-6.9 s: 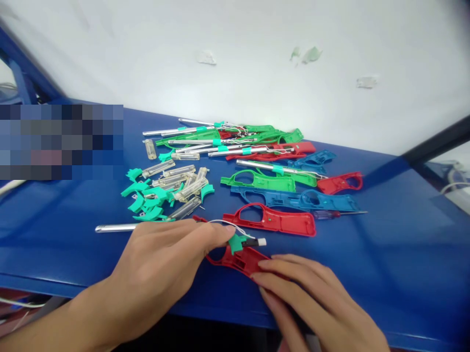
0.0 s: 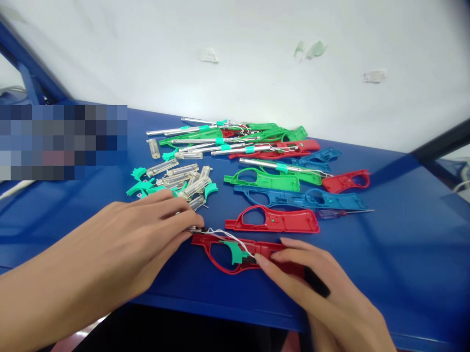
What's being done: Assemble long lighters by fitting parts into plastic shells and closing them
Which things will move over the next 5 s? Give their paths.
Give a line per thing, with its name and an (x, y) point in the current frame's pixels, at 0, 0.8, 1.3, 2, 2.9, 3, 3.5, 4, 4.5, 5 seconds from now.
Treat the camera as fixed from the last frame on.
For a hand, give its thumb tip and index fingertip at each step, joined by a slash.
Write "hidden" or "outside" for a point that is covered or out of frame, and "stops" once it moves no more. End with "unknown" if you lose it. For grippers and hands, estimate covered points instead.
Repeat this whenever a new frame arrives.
metal nozzle tube with wires and green trigger: (197, 230) (197, 231) (206, 230) (193, 232) (207, 234) (195, 233) (208, 233) (207, 233) (207, 234) (204, 236)
left hand: (171, 232)/(201, 232) (181, 234)/(210, 229) (183, 234)/(210, 228) (188, 237)/(211, 230) (195, 238)/(215, 235) (194, 237)/(215, 231) (189, 241)/(210, 234) (191, 241)/(213, 233) (198, 241)/(223, 239) (199, 242)/(209, 246)
right hand: (323, 311)/(255, 266) (320, 310)/(256, 264) (319, 304)/(255, 264) (320, 306)/(257, 264) (322, 306)/(256, 262) (321, 307)/(256, 262) (321, 309)/(257, 265) (323, 307)/(258, 264) (322, 305)/(257, 265) (313, 283)/(257, 265)

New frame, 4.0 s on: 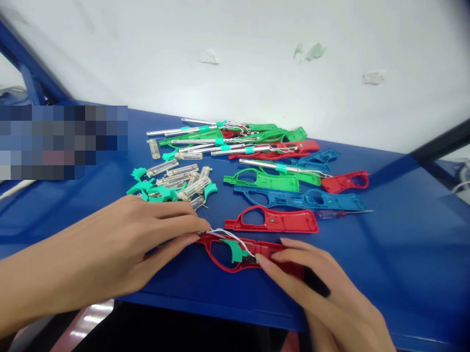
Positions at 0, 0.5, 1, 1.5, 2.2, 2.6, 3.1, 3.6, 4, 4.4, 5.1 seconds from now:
red plastic lighter shell half: (256, 252) (255, 253) (255, 253) (256, 253) (258, 251) (258, 252) (259, 250) (258, 252) (262, 260) (272, 263) (270, 261)
metal nozzle tube with wires and green trigger: (206, 233) (206, 234) (203, 235) (174, 218) (180, 222) (180, 218) (182, 221) (174, 229) (196, 243) (247, 263) (225, 243)
left hand: (191, 241)/(212, 233) (197, 240)/(222, 239) (198, 242)/(209, 246) (195, 233)/(208, 248) (194, 230)/(208, 243) (199, 229)/(207, 244) (197, 234)/(207, 246) (198, 239)/(219, 235) (201, 239)/(244, 246) (245, 243)/(241, 251) (213, 252)/(238, 235)
right hand: (322, 307)/(258, 264) (321, 305)/(256, 265) (312, 283)/(256, 265) (320, 302)/(257, 263) (327, 310)/(258, 265) (325, 307)/(259, 264) (324, 312)/(256, 264) (320, 305)/(255, 266) (315, 299)/(255, 271) (304, 277)/(266, 250) (315, 290)/(256, 252)

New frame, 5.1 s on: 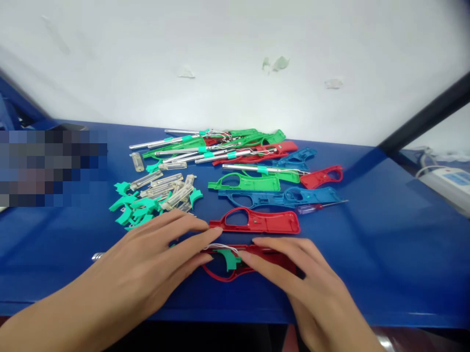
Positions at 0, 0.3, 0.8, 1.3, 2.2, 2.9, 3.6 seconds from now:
metal nozzle tube with wires and green trigger: (209, 248) (207, 248) (169, 250) (169, 249) (171, 253) (171, 256) (175, 255)
left hand: (198, 259)/(222, 240) (187, 246)/(212, 251) (182, 247)/(214, 255) (186, 246)/(217, 253) (176, 252)/(217, 254) (163, 258)/(211, 257) (181, 256)/(220, 254)
right hand: (299, 284)/(239, 254) (311, 319)/(237, 257) (294, 288)/(236, 260) (299, 296)/(237, 253) (309, 323)/(236, 256) (310, 325)/(235, 256) (303, 303)/(239, 255)

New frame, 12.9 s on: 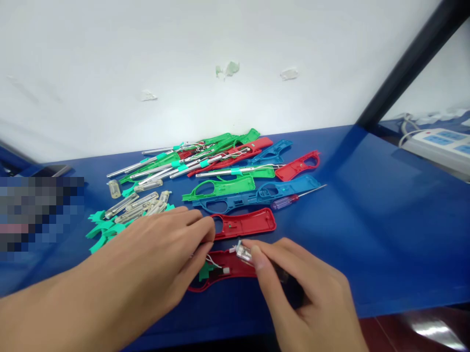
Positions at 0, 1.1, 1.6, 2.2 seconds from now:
clear plastic fuel tank: (257, 261) (240, 261) (235, 261) (234, 260)
right hand: (256, 251)/(238, 250) (244, 260)/(229, 251) (245, 263)/(228, 256) (247, 265)/(227, 255)

